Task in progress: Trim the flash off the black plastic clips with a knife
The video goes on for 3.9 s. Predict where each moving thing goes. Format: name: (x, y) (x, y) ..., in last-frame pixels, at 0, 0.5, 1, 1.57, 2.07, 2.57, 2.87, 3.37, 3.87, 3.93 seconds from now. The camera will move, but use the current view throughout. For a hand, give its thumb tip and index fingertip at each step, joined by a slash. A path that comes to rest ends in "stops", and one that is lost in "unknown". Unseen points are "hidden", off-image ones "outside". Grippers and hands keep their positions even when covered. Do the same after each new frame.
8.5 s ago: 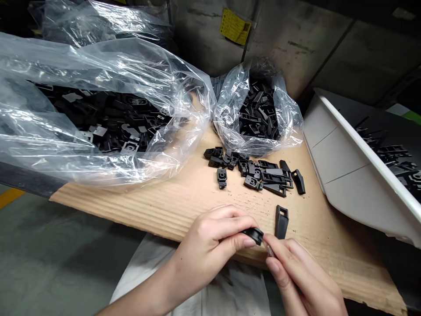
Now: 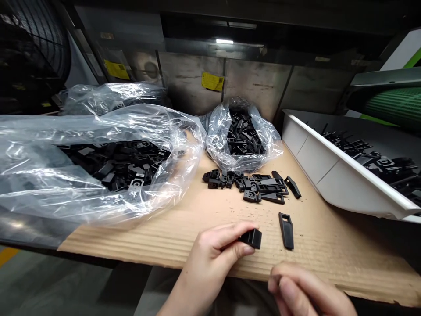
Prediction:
black plastic clip: (251, 238) (250, 241) (248, 236) (251, 241) (251, 243) (250, 240) (250, 239) (251, 242) (253, 248) (253, 250)
small metal knife: hidden (298, 247) (284, 248) (270, 250) (269, 255) (298, 267) (275, 251) (273, 253) (286, 250) (288, 252)
left hand: (251, 244)/(261, 228) (252, 247)/(257, 231) (250, 241)/(257, 233) (252, 242)/(265, 241) (252, 248)/(265, 246) (254, 247)/(263, 239) (252, 246)/(260, 235) (253, 251)/(263, 242) (255, 256)/(268, 251) (253, 256)/(268, 251)

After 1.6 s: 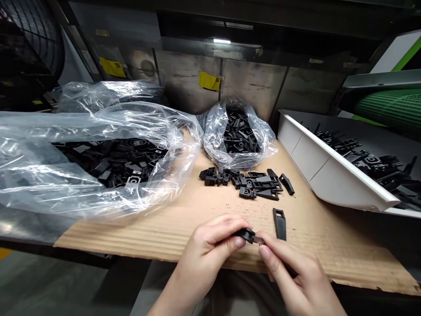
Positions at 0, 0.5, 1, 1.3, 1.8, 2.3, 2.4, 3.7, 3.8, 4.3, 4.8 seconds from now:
black plastic clip: (245, 234) (244, 237) (244, 234) (244, 233) (244, 236) (246, 241) (246, 243) (248, 249) (249, 248) (250, 252) (250, 254)
small metal knife: (262, 243) (262, 248) (288, 257) (268, 244) (265, 246) (277, 243) (280, 245) (285, 259) (283, 258) (286, 252) (282, 251)
left hand: (246, 236)/(258, 235) (245, 241)/(258, 238) (247, 240)/(256, 233) (245, 239)/(253, 230) (247, 244)/(256, 236) (248, 249)/(260, 244) (247, 248)/(260, 244) (238, 248)/(259, 246) (241, 251)/(262, 248) (247, 257)/(264, 255) (245, 254)/(263, 253)
right hand: (262, 252)/(246, 239) (260, 253)/(244, 245) (278, 258)/(264, 237) (269, 254)/(253, 238) (267, 253)/(253, 244) (280, 253)/(268, 238) (282, 257)/(268, 243) (264, 261)/(258, 246) (262, 257)/(256, 248) (264, 248)/(263, 255) (261, 250)/(260, 259)

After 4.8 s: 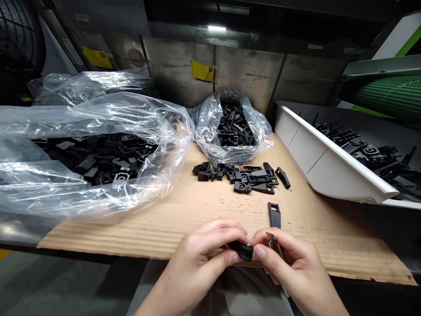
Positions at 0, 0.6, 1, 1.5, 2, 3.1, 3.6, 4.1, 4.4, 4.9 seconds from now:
black plastic clip: (241, 250) (241, 246) (240, 244) (240, 244) (238, 239) (237, 232) (239, 240) (240, 243) stops
left hand: (237, 251)/(255, 249) (240, 252)/(255, 247) (238, 250)/(250, 243) (239, 250)/(251, 244) (237, 245)/(248, 236) (236, 241)/(246, 229) (233, 248)/(248, 239) (235, 250)/(250, 242) stops
right hand: (253, 246)/(251, 255) (254, 246)/(250, 251) (252, 247)/(247, 253) (253, 251)/(246, 252) (254, 249)/(247, 243) (253, 256)/(248, 232) (254, 257)/(247, 238) (255, 255)/(248, 240) stops

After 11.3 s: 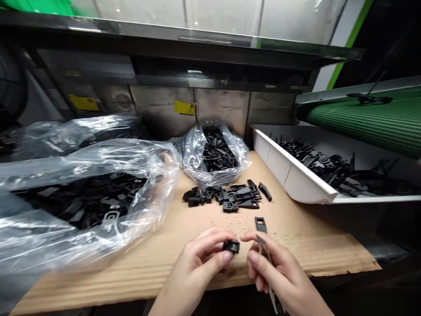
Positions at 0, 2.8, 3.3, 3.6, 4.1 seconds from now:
black plastic clip: (231, 247) (234, 257) (234, 258) (233, 255) (231, 251)
small metal knife: (266, 256) hidden hidden hidden (242, 264)
left hand: (233, 251)/(241, 246) (235, 266)/(245, 258) (238, 271)/(245, 262) (235, 266)/(243, 255) (237, 263)/(240, 251)

